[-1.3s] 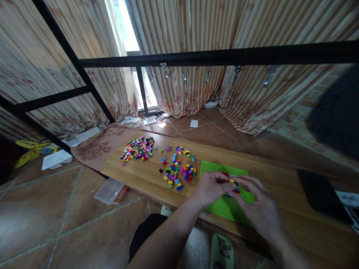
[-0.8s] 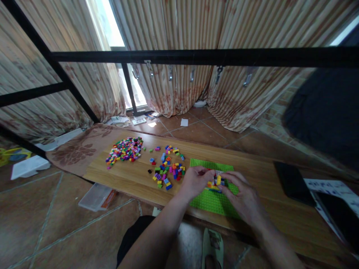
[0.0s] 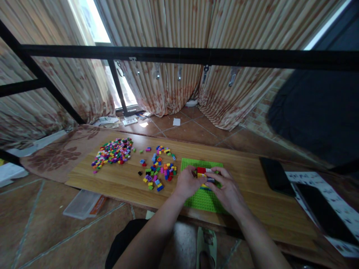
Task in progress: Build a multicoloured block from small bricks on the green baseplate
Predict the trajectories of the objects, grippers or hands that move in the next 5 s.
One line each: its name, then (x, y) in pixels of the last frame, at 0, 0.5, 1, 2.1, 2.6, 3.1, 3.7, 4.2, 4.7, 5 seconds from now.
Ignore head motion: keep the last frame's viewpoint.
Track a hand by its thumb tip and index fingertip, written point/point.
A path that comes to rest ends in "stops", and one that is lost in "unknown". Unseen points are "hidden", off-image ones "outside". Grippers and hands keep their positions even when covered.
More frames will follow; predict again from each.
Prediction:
light blue brick: hidden hidden hidden hidden hidden hidden hidden hidden (174, 156) (201, 169)
left hand: (205, 178)/(198, 172) (204, 179)/(198, 173) (205, 179)/(200, 173) (205, 187)/(198, 173) (199, 176)/(194, 166) (169, 155)/(169, 148) (165, 163)/(166, 158) (154, 156)/(155, 155) (175, 157)/(175, 155) (203, 171)/(203, 167)
right hand: (207, 182)/(204, 175) (206, 181)/(203, 176) (213, 173)/(211, 167) (205, 175)/(208, 170) (211, 171)/(212, 170) (217, 170)/(217, 169) (214, 170)/(215, 169) (212, 171)/(212, 170) (213, 170)/(212, 166) (205, 178)/(206, 166)

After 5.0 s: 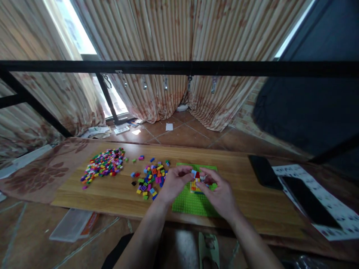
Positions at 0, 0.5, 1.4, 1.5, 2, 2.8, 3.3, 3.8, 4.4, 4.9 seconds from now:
light blue brick: (194, 173) (209, 176) (202, 181) stops
left hand: (196, 175)/(195, 171) (199, 173)/(198, 171) (193, 178)/(193, 174) (193, 178)/(193, 174) (193, 177)/(192, 172) (198, 181)/(191, 173) (198, 180)/(191, 174) (170, 174)/(174, 172) (142, 174)/(145, 168) (157, 171)/(157, 172)
right hand: (198, 182)/(198, 170) (212, 181)/(209, 174) (203, 185)/(201, 177) (203, 185)/(201, 176) (204, 180)/(205, 174) (203, 179)/(203, 175) (204, 178)/(203, 176) (213, 173)/(213, 170) (210, 173)/(210, 170) (211, 170)/(211, 168)

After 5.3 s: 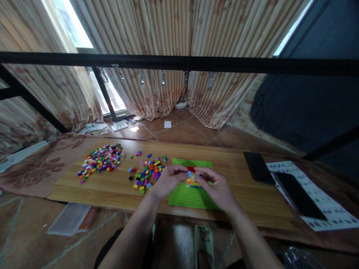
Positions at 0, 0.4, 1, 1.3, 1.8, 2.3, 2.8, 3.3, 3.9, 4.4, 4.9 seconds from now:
light blue brick: (190, 174) (199, 178) (208, 173) (202, 175) stops
light blue brick: (130, 170) (130, 170) (130, 170) (130, 170) (130, 170) (130, 170) (130, 170) (142, 168) (160, 166) (199, 177) (207, 177)
left hand: (192, 176)/(191, 175) (201, 180)/(200, 179) (191, 171)/(192, 172) (188, 172)/(190, 171) (188, 173)/(190, 172) (188, 174)/(190, 173) (159, 162)/(161, 163) (130, 175)/(129, 169) (160, 167)/(161, 170) (200, 175)/(199, 182) (186, 169)/(188, 172)
right hand: (197, 178)/(194, 171) (198, 183)/(196, 176) (208, 175)/(207, 173) (202, 177)/(200, 174) (206, 171)/(205, 171) (200, 171)/(202, 171) (208, 169)/(207, 175) (209, 166)/(210, 169) (209, 166)/(209, 164) (198, 182)/(197, 176) (208, 179)/(205, 177)

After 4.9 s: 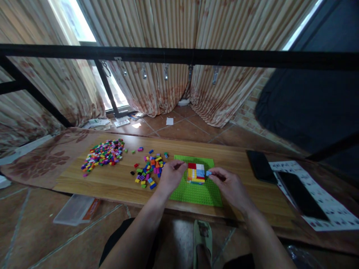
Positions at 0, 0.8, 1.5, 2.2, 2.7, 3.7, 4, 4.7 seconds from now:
left hand: (187, 165)/(189, 168) (190, 173)/(189, 170) (190, 173)/(190, 171) (169, 165)/(171, 165) (149, 171)/(154, 168) (166, 158)/(167, 158) (167, 159)/(167, 159) (197, 164)/(197, 171)
right hand: (209, 176)/(206, 174) (206, 175)/(205, 175) (199, 172)/(202, 173) (204, 170)/(205, 173) (210, 167)/(211, 170) (207, 168)/(208, 169) (210, 168)/(211, 169) (199, 173)/(197, 169)

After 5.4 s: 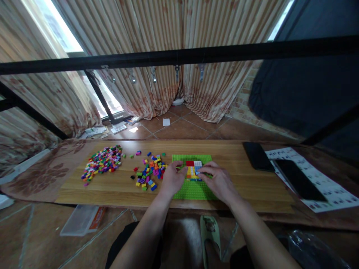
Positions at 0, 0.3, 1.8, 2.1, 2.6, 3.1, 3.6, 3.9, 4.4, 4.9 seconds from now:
left hand: (185, 167)/(183, 164) (190, 169)/(188, 164) (195, 171)/(189, 165) (195, 171)/(189, 165) (193, 168)/(186, 164) (147, 154)/(146, 154) (128, 157)/(129, 157) (124, 158)/(126, 157) (124, 158)/(126, 157) (138, 159)/(139, 159)
right hand: (199, 174)/(196, 173) (198, 173)/(195, 172) (203, 171)/(200, 167) (200, 170)/(199, 166) (202, 166)/(202, 165) (181, 177)/(178, 177) (165, 185)/(161, 184) (161, 178)/(158, 172) (152, 176)/(152, 175) (155, 172)/(154, 173)

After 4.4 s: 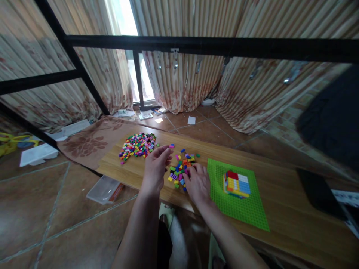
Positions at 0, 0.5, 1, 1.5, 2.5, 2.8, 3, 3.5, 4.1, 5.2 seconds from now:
pink brick: hidden (193, 169) (232, 184) (233, 187) (235, 186) (232, 182) (232, 182) (232, 182) (232, 182) hidden
left hand: (173, 149)/(171, 148) (187, 154)/(183, 153) (229, 182)/(233, 186) (230, 184)/(232, 187) (232, 185)/(230, 186) (225, 173)/(222, 177) (207, 158)/(205, 161) (183, 148)/(183, 153) (178, 150)/(177, 152) (222, 181)/(221, 183)
right hand: (186, 173)/(186, 172) (194, 171)/(192, 172) (236, 187)/(231, 187) (237, 189)/(234, 190) (239, 186)/(240, 182) (263, 180)/(260, 179) (276, 179)/(271, 179) (209, 191)/(203, 189) (189, 175)/(188, 175) (221, 185)/(218, 185)

